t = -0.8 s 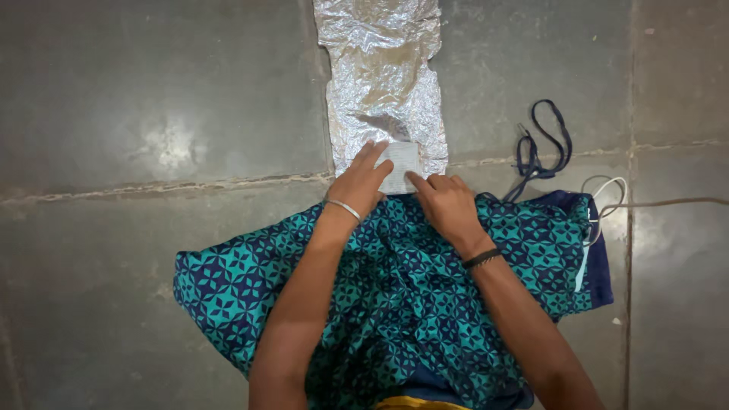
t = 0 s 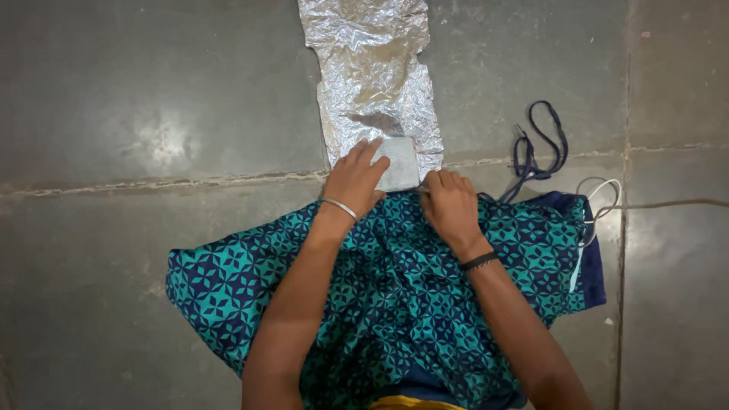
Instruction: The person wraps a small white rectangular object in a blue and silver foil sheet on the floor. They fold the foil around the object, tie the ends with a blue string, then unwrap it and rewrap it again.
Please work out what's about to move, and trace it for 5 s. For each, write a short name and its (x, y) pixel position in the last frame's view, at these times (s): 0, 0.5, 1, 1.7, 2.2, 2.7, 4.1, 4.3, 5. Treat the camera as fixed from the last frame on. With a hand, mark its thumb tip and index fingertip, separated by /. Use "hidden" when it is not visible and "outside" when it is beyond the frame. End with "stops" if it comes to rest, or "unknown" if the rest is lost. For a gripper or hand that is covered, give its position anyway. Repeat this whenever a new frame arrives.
blue and silver foil sheet: (371, 80) (374, 80) (385, 79) (384, 80) (386, 81) (386, 82) (390, 83) (390, 83) (397, 87)
right hand: (425, 191)/(428, 186) (424, 194)/(422, 189) (422, 199)/(416, 188) (416, 191)/(415, 183) (420, 188)/(417, 178) (420, 191)/(422, 180) (415, 195)/(418, 188) (415, 193)/(419, 184) (407, 207)/(398, 186)

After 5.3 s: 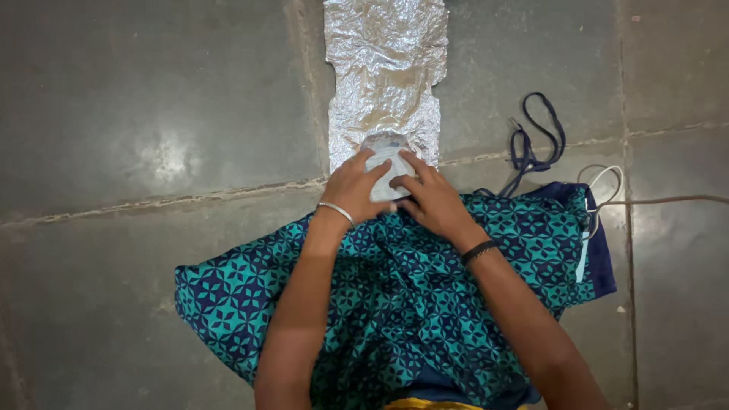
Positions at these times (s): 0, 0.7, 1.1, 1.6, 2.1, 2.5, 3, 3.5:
blue and silver foil sheet: (385, 88) (374, 88) (371, 94) (368, 103) (391, 96) (386, 106) (386, 159) (372, 150)
left hand: (384, 205)/(390, 163) (389, 208)/(378, 153) (388, 208)/(374, 155) (391, 212)/(395, 180) (380, 195)/(388, 180) (389, 205)/(392, 180) (384, 218)/(375, 199) (376, 201)/(367, 186)
right hand: (402, 206)/(394, 185) (407, 210)/(396, 197) (407, 206)/(396, 189) (405, 205)/(404, 180) (406, 197)/(408, 174) (407, 202)/(409, 175) (403, 217)/(409, 196) (408, 238)/(397, 194)

